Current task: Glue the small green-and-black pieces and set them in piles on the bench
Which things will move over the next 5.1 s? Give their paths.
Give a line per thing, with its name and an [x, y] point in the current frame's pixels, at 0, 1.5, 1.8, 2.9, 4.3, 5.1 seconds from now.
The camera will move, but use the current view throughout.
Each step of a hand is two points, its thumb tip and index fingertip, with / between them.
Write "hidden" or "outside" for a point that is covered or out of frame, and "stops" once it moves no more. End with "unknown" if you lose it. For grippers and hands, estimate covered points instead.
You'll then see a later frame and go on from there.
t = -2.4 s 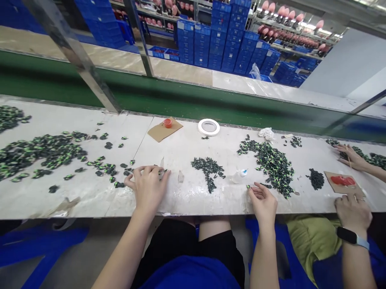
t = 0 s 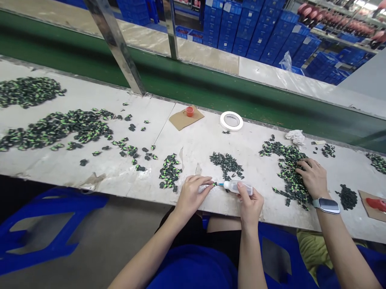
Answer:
white glue bottle with blue tip: [238, 187] [237, 188] [250, 186] [263, 183] stops
small green-and-black piece: [215, 184] [215, 184] [215, 184] [216, 186] [230, 196] [245, 201]
left hand: [211, 184]/[213, 180] [211, 184]/[213, 181] [212, 186]/[214, 181] [213, 187]/[217, 186] [227, 199]/[230, 191] [228, 201]/[231, 186]
right hand: [238, 183]/[236, 189] [238, 183]/[238, 193] [253, 187]/[250, 189] [238, 174]/[233, 172] [232, 202]/[237, 187] [247, 205]/[250, 198]

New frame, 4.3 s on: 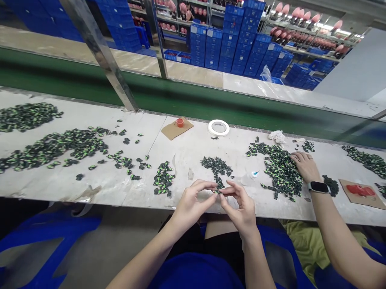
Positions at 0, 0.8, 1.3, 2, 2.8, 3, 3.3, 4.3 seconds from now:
white glue bottle with blue tip: [249, 177] [249, 177] [249, 177] [247, 189] [228, 186] stops
small green-and-black piece: [218, 191] [234, 196] hidden hidden hidden hidden hidden hidden
left hand: [215, 195]/[218, 188] [218, 197]/[219, 183] [166, 168]/[174, 171] [205, 188]/[208, 185] [203, 186]/[204, 176] stops
right hand: [221, 197]/[224, 182] [236, 200]/[238, 193] [259, 184]/[264, 182] [240, 190]/[244, 189] [227, 180]/[225, 186] stops

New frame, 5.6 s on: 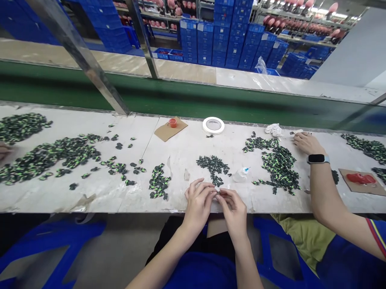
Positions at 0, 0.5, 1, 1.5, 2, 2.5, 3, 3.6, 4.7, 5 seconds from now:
white glue bottle with blue tip: [240, 175] [240, 175] [240, 175] [240, 175] [240, 175] [240, 175] [240, 175] [242, 176] [224, 189] [224, 188]
small green-and-black piece: [216, 191] [205, 186] [207, 189] [214, 193] [217, 197] [217, 196] [230, 197] hidden hidden hidden
tiny black insert: [220, 193] [210, 186] hidden hidden hidden hidden hidden hidden hidden hidden
left hand: [211, 192]/[216, 193] [200, 187]/[205, 186] [201, 190]/[207, 189] [210, 195]/[214, 193] [213, 199]/[218, 196] [214, 199]/[217, 196] [218, 198]/[220, 188] [181, 176]/[186, 178] [202, 187]/[204, 184] [202, 186]/[204, 185]
right hand: [219, 197]/[219, 193] [213, 187]/[211, 187] [209, 190]/[208, 190] [217, 197]/[214, 198] [218, 201]/[218, 185] [217, 199]/[217, 186] [234, 199]/[236, 188] [235, 179]/[243, 174] [223, 184]/[223, 191] [223, 184]/[223, 192]

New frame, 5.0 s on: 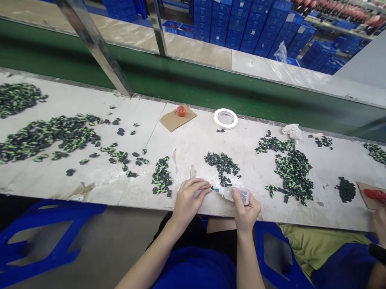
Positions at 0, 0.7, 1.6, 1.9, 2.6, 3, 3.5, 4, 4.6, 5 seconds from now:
white glue bottle with blue tip: [234, 194] [234, 194] [236, 195] [250, 196] [259, 182] stops
small green-and-black piece: [212, 188] [211, 187] [212, 189] [211, 188] [212, 189] [211, 189] [215, 196] [221, 203] [225, 208] [226, 210]
tiny black insert: [232, 197] [232, 197] [232, 197] [232, 197] [232, 197] [229, 196] [218, 196] hidden hidden hidden
left hand: [208, 187]/[210, 185] [208, 188]/[211, 185] [209, 188]/[211, 186] [210, 188]/[211, 187] [208, 189]/[212, 188] [207, 188]/[211, 187] [213, 197]/[217, 196] [217, 206]/[224, 202] [222, 212]/[226, 210] [223, 213]/[228, 210]
right hand: [233, 189]/[231, 197] [233, 189]/[232, 197] [233, 189]/[234, 201] [250, 191]/[244, 194] [250, 191]/[270, 188] [232, 194]/[228, 197] [219, 199]/[217, 196] [223, 206]/[222, 207] [227, 212]/[235, 201] [227, 214]/[235, 206]

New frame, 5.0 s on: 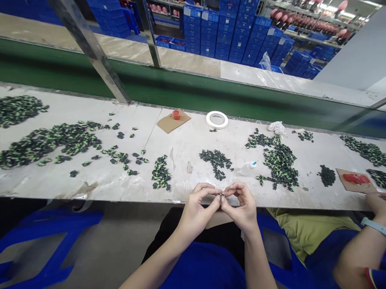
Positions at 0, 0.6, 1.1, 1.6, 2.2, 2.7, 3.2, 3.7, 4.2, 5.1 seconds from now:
white glue bottle with blue tip: [247, 169] [247, 169] [248, 168] [249, 181] [230, 179] [228, 179] [227, 179] [228, 179] [242, 180] [246, 168]
small green-and-black piece: [221, 194] [246, 183] hidden hidden hidden hidden hidden hidden hidden hidden
left hand: [218, 197]/[222, 194] [201, 186]/[203, 173] [166, 156]/[167, 158] [206, 180]/[208, 180] [205, 181]/[208, 174] [204, 182]/[207, 173] [205, 181]/[207, 174] [205, 181]/[207, 174] [204, 181]/[206, 172] [205, 182]/[208, 181]
right hand: [221, 198]/[228, 190] [248, 186]/[254, 181] [239, 173]/[249, 167] [245, 183]/[247, 182] [230, 175]/[231, 183] [228, 174]/[227, 180] [228, 174]/[227, 182] [228, 174]/[229, 183] [245, 177]/[241, 179] [223, 178]/[220, 176]

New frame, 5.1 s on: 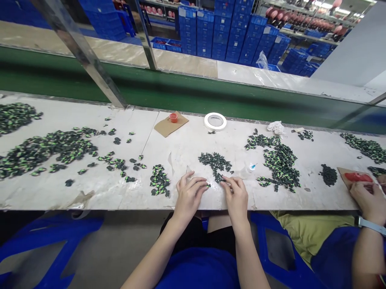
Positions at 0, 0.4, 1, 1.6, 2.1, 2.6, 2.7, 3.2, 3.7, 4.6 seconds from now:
small green-and-black piece: [208, 185] [206, 183] [210, 185] [214, 187] [215, 189] [215, 193] [214, 193] [217, 195] [216, 202] [216, 198]
left hand: [205, 186]/[208, 186] [202, 184]/[205, 182] [207, 187]/[211, 182] [210, 189]/[216, 183] [211, 191]/[218, 187] [214, 195]/[218, 192] [213, 194]/[217, 193] [214, 200]/[221, 194] [209, 200]/[222, 201] [213, 200]/[219, 198]
right hand: [223, 182]/[220, 179] [222, 182]/[219, 181] [229, 182]/[227, 182] [222, 187]/[219, 180] [219, 189]/[217, 181] [218, 193]/[217, 184] [217, 194]/[217, 186] [218, 200]/[220, 190] [215, 202]/[222, 193] [217, 203]/[219, 191]

